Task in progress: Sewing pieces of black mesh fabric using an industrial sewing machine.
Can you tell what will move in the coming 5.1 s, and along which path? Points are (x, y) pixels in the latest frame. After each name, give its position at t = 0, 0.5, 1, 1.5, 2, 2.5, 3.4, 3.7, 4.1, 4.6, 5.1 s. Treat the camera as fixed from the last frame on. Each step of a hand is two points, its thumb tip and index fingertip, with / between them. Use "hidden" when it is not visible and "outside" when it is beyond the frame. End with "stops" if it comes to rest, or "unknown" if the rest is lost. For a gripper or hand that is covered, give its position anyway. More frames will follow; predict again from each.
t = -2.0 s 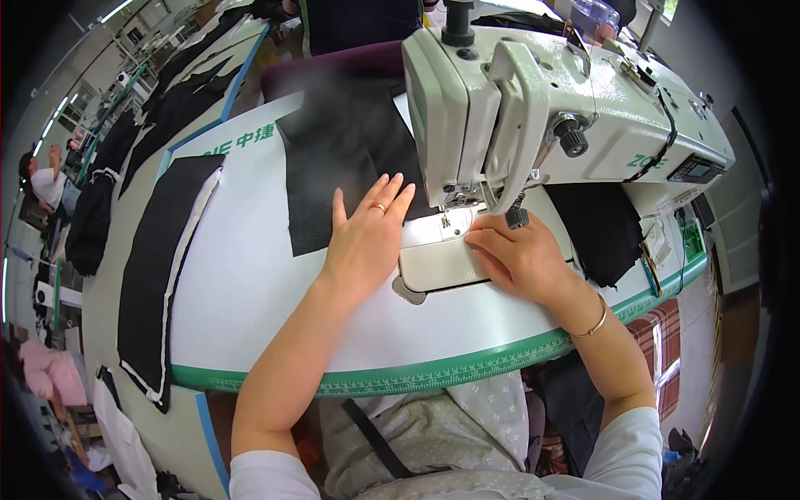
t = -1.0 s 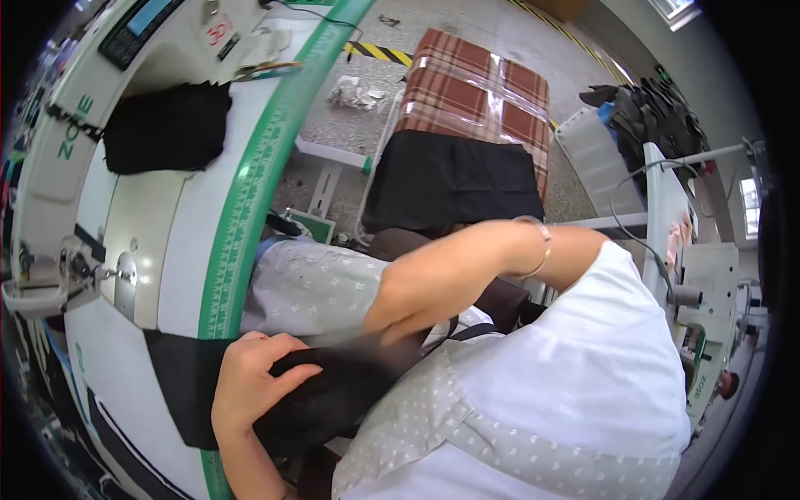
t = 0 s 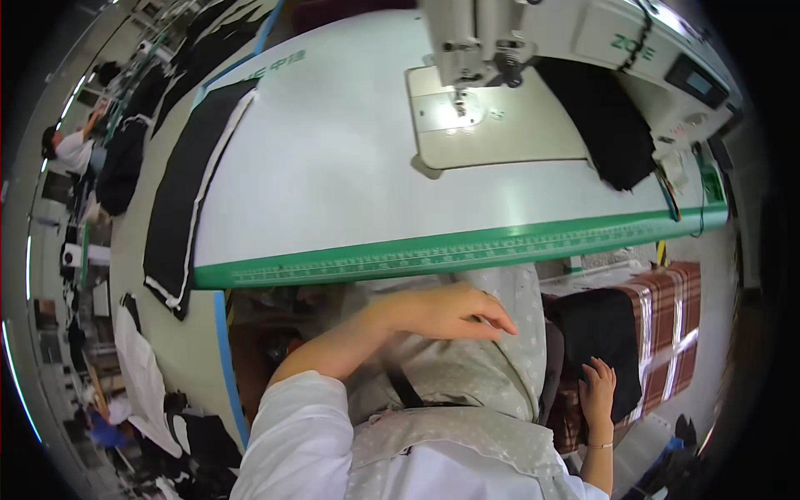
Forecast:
black mesh fabric panel: (598, 344) (598, 316) stops
black mesh fabric panel: (185, 181) (180, 188) (212, 174) (376, 220) (436, 192) (429, 185) (368, 206) (372, 204) (376, 207) (382, 208) (179, 148)
narrow black fabric strip: hidden hidden hidden (604, 121) (598, 113) (540, 238) (404, 199) (418, 194) (421, 194) (423, 191) hidden
left hand: (486, 340)/(504, 334) (187, 240)/(183, 235) (268, 219)/(269, 217) (394, 241)/(374, 174) (418, 196)/(419, 140) (533, 207)/(565, 207) (371, 137)/(370, 139) (394, 113)/(389, 119) (397, 117)/(388, 116) (374, 100)/(368, 94) (72, 232)/(67, 230)
right hand: (581, 388)/(586, 367) (529, 312)/(513, 306) (419, 314)/(406, 254) (466, 339)/(463, 320) (616, 163)/(620, 146) (530, 348)/(540, 332) (432, 303)/(423, 266) (438, 288)/(436, 244) (442, 279)/(440, 232) (445, 205)/(461, 152) (252, 65)/(239, 58)

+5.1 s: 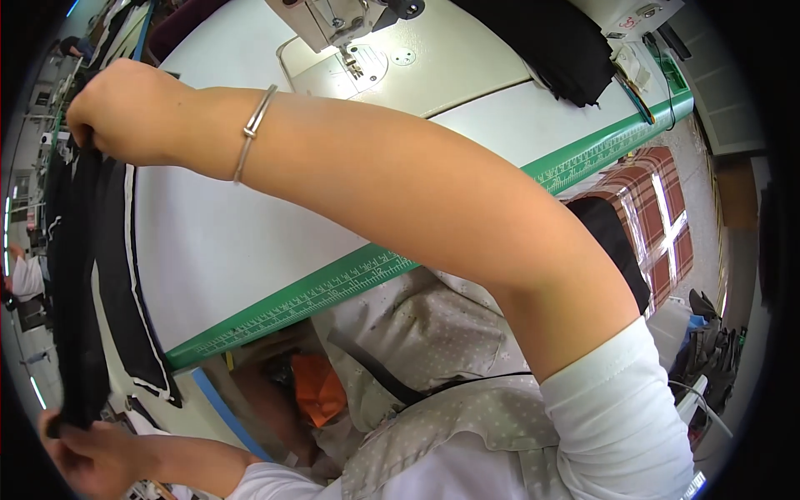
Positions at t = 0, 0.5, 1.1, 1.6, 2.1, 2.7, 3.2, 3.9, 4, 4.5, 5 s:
black mesh fabric panel: (78, 275) (252, 189) (257, 218) (253, 202) (252, 210) (245, 198) (246, 197) (255, 181) (254, 181) (243, 199) (237, 192)
left hand: (50, 418)/(47, 413) (336, 275)/(340, 251) (317, 185)/(288, 149) (336, 147)/(339, 107) (336, 103)/(327, 99) (371, 167)/(353, 101) (377, 165)/(349, 99) (367, 161)/(369, 152) (366, 159)/(370, 150) (359, 163)/(360, 104) (350, 142)/(356, 106)
right hand: (102, 140)/(90, 139) (255, 121)/(236, 135) (405, 181)/(382, 149) (406, 179)/(374, 140) (407, 177)/(375, 135) (403, 160)/(374, 110) (402, 153)/(372, 103) (412, 143)/(399, 123) (410, 141)/(400, 120) (414, 138)/(394, 121) (411, 128)/(381, 98)

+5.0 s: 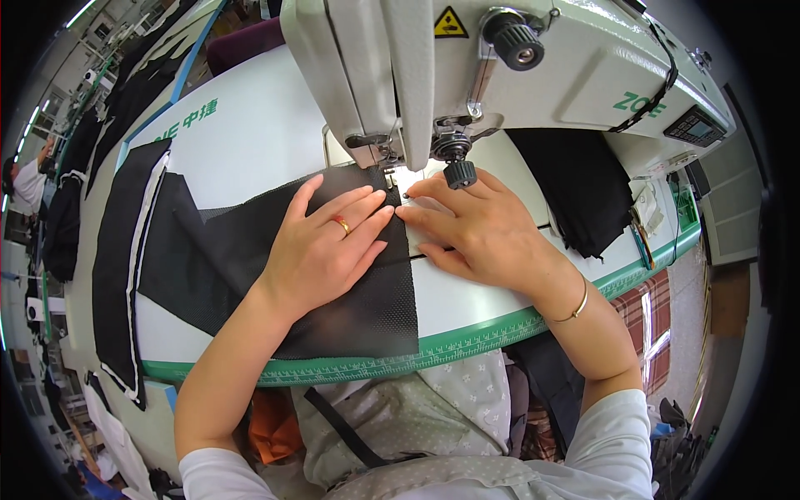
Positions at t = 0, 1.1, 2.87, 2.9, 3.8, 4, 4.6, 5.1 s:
black mesh fabric panel: (260, 262) (289, 252) (435, 271) (434, 273) (422, 245) (421, 242) (413, 235) (411, 222)
left hand: (372, 241)/(387, 210) (246, 226)/(246, 184) (359, 255)/(382, 208) (357, 260)/(381, 213) (370, 255)/(394, 219) (370, 249)/(389, 217) (352, 222)/(380, 208) (348, 190)/(373, 176)
right hand: (431, 246)/(411, 212) (421, 284)/(417, 273) (427, 311)/(420, 255) (433, 323)/(425, 273) (436, 328)/(423, 273) (434, 307)/(421, 254) (424, 249)/(409, 202) (421, 222)/(413, 187)

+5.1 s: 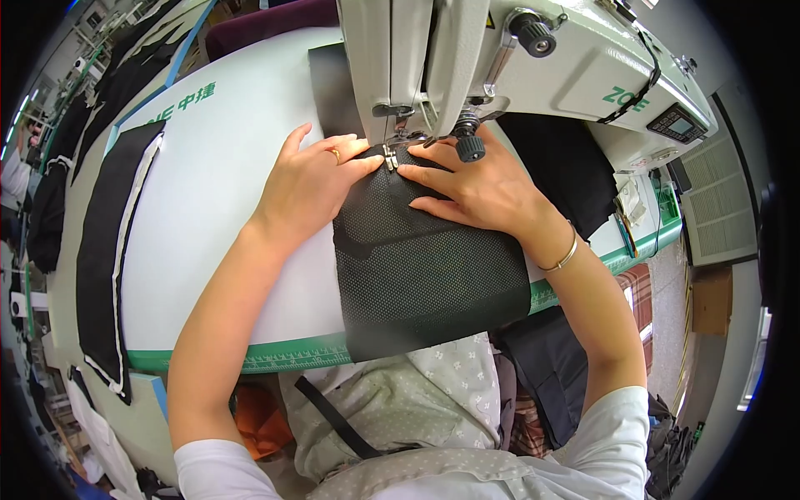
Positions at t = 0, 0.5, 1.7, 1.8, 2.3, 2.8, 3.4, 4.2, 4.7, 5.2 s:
black mesh fabric panel: (406, 206) (397, 200) (363, 186) (366, 184) (358, 173) (333, 142) (315, 158) (331, 215) (340, 233) (341, 254)
left hand: (344, 175)/(370, 161) (356, 128)/(366, 110) (353, 179)/(352, 142) (342, 176)/(343, 142) (350, 256)/(382, 213) (349, 213)/(378, 177) (267, 216)/(271, 177) (391, 303)/(392, 230) (388, 298)/(395, 230) (388, 345)/(407, 329)
right hand: (417, 207)/(410, 172) (437, 260)/(422, 205) (414, 268)/(413, 213) (418, 265)/(412, 210) (417, 263)/(408, 214) (417, 218)/(408, 177) (431, 184)/(431, 166) (405, 242)/(404, 191) (431, 376)/(426, 376) (429, 355)/(418, 348)

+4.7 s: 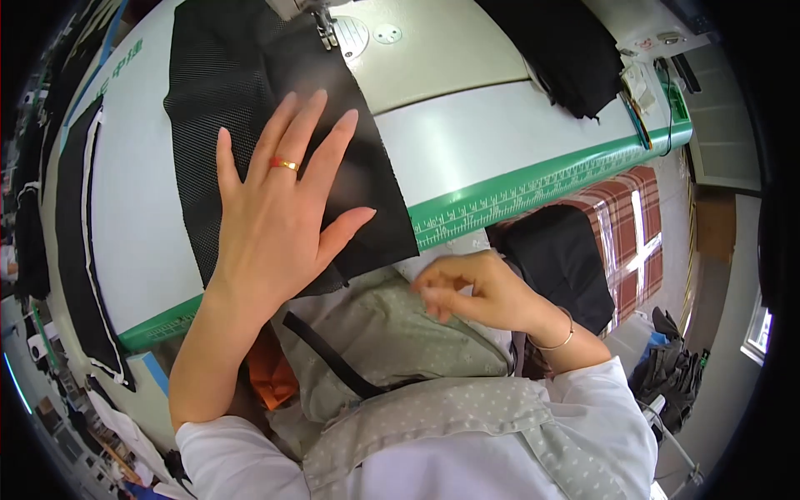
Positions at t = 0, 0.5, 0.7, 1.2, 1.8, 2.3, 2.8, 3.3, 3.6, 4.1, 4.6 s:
black mesh fabric panel: (281, 137) (289, 163) (289, 162) (261, 123) (252, 97) (241, 63) (229, 43) (230, 32) (226, 29) (229, 35) (221, 26)
left hand: (355, 205)/(346, 120) (365, 262)/(384, 238) (365, 259)/(384, 234) (366, 228)/(351, 145) (340, 163)/(333, 80) (323, 122)/(321, 67) (310, 94)/(307, 49) (319, 103)/(321, 65) (314, 92)/(316, 55) (324, 114)/(337, 83) (313, 93)/(323, 66)
right hand: (424, 293)/(419, 294) (416, 268)/(403, 260) (416, 282)/(410, 280) (402, 207)/(379, 139) (389, 191)/(369, 118) (372, 143)/(351, 77) (373, 116)/(361, 85) (374, 112)/(356, 86) (381, 110)/(350, 77) (384, 120)/(363, 102) (379, 104)/(366, 90)

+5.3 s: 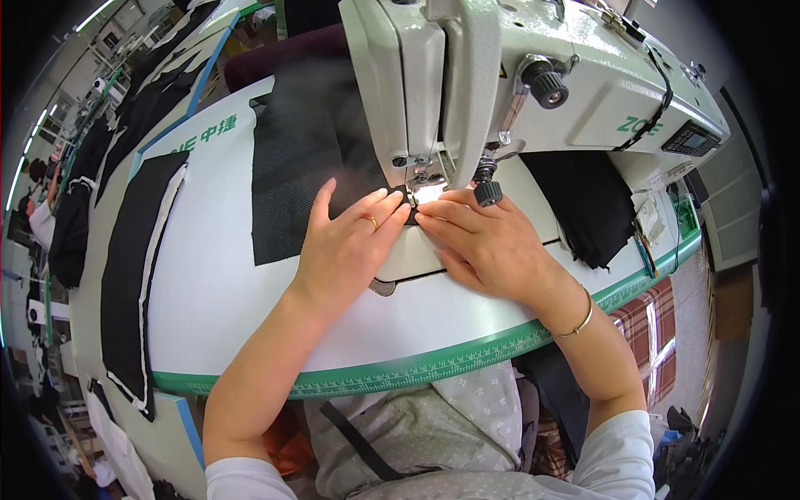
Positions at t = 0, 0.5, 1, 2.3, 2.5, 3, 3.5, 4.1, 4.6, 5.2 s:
black mesh fabric panel: (322, 150) (317, 145) (316, 140) (312, 324) (310, 333) (323, 339) (306, 330) (371, 365) (599, 396) (579, 395)
left hand: (385, 231)/(402, 206) (384, 225)/(402, 201) (398, 211)/(378, 159) (323, 286)/(305, 232) (315, 290)/(301, 233) (338, 299)/(331, 238) (312, 280)/(293, 226) (280, 291)/(288, 283) (553, 357)/(559, 354) (522, 364)/(533, 357)
right hand: (444, 250)/(427, 224) (452, 245)/(432, 219) (463, 236)/(456, 226) (402, 395)/(400, 410) (406, 386)/(403, 402) (434, 366)/(420, 387) (439, 358)/(420, 373) (480, 383)/(464, 381) (658, 416)/(642, 413) (586, 452)/(581, 453)

